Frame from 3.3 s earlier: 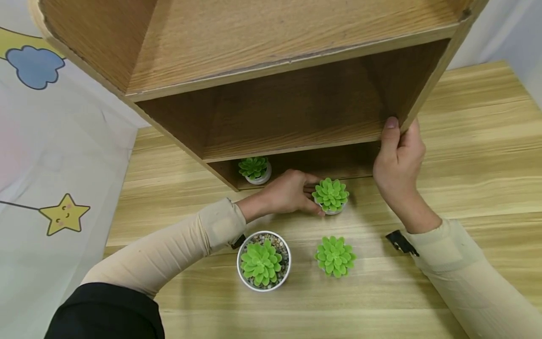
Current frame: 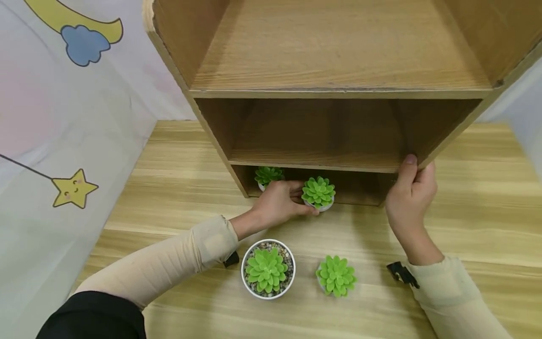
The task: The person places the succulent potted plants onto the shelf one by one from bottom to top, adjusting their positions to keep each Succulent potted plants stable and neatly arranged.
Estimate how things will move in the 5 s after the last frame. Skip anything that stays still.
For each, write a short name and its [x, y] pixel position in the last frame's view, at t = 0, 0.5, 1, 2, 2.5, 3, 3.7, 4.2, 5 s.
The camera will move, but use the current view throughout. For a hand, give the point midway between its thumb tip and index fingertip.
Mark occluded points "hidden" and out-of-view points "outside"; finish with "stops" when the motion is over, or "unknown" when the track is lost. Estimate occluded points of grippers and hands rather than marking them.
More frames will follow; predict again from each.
left hand: [305, 198] [307, 197] [309, 197] [309, 191] stops

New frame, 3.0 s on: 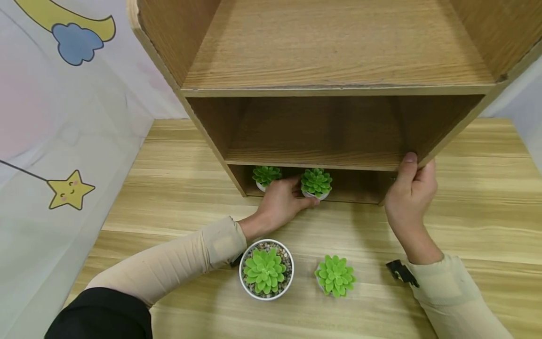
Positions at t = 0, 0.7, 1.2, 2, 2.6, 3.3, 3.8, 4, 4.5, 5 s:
left hand: [305, 187] [306, 186] [305, 185] [305, 186] [303, 184] [303, 184] [301, 187] [299, 188] [296, 196] [298, 202]

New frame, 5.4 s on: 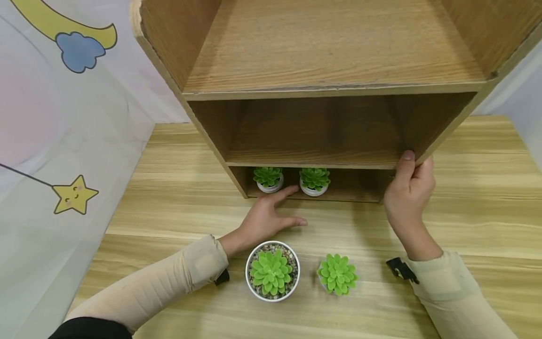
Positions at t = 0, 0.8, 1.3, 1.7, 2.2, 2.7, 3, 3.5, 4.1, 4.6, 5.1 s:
left hand: [297, 204] [292, 209] [287, 213] [283, 214] [279, 217] [274, 218] [272, 218] [270, 220] [265, 222] [262, 228] [262, 231]

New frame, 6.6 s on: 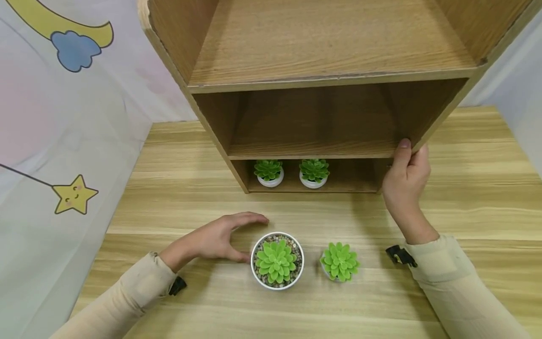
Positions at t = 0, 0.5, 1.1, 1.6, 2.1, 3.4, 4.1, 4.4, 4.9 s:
left hand: [256, 239] [257, 245] [260, 249] [263, 247] [267, 247] [273, 253] [274, 257] [276, 259] [274, 262]

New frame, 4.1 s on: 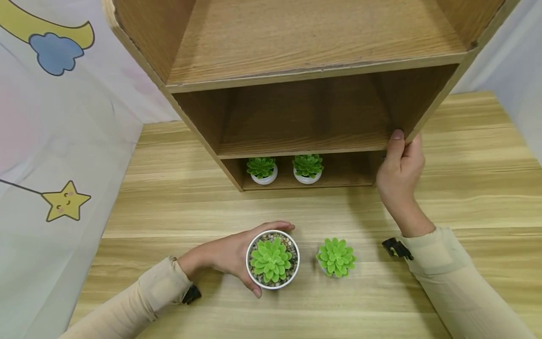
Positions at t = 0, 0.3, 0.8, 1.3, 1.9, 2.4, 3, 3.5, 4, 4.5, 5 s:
succulent in large white pot with pebbles: [273, 259] [273, 259] [273, 259] [273, 259] [274, 258] [273, 257] [273, 250] [273, 245] [273, 239] [273, 235] [275, 231]
left hand: [269, 256] [271, 258] [270, 261] [270, 260] [270, 259] [271, 257] [271, 251] [271, 247] [270, 241] [271, 236] [274, 233]

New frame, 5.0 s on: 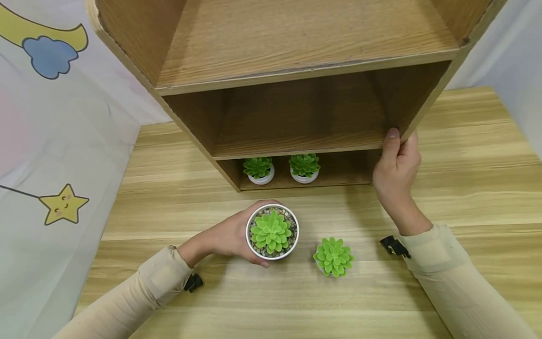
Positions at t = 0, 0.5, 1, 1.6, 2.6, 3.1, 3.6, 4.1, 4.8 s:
succulent in large white pot with pebbles: [272, 232] [276, 230] [282, 227] [284, 225] [295, 220] [299, 217] [299, 216] [307, 213] [310, 210]
left hand: [270, 234] [273, 231] [279, 227] [280, 226] [291, 221] [295, 219] [295, 217] [303, 216] [305, 212]

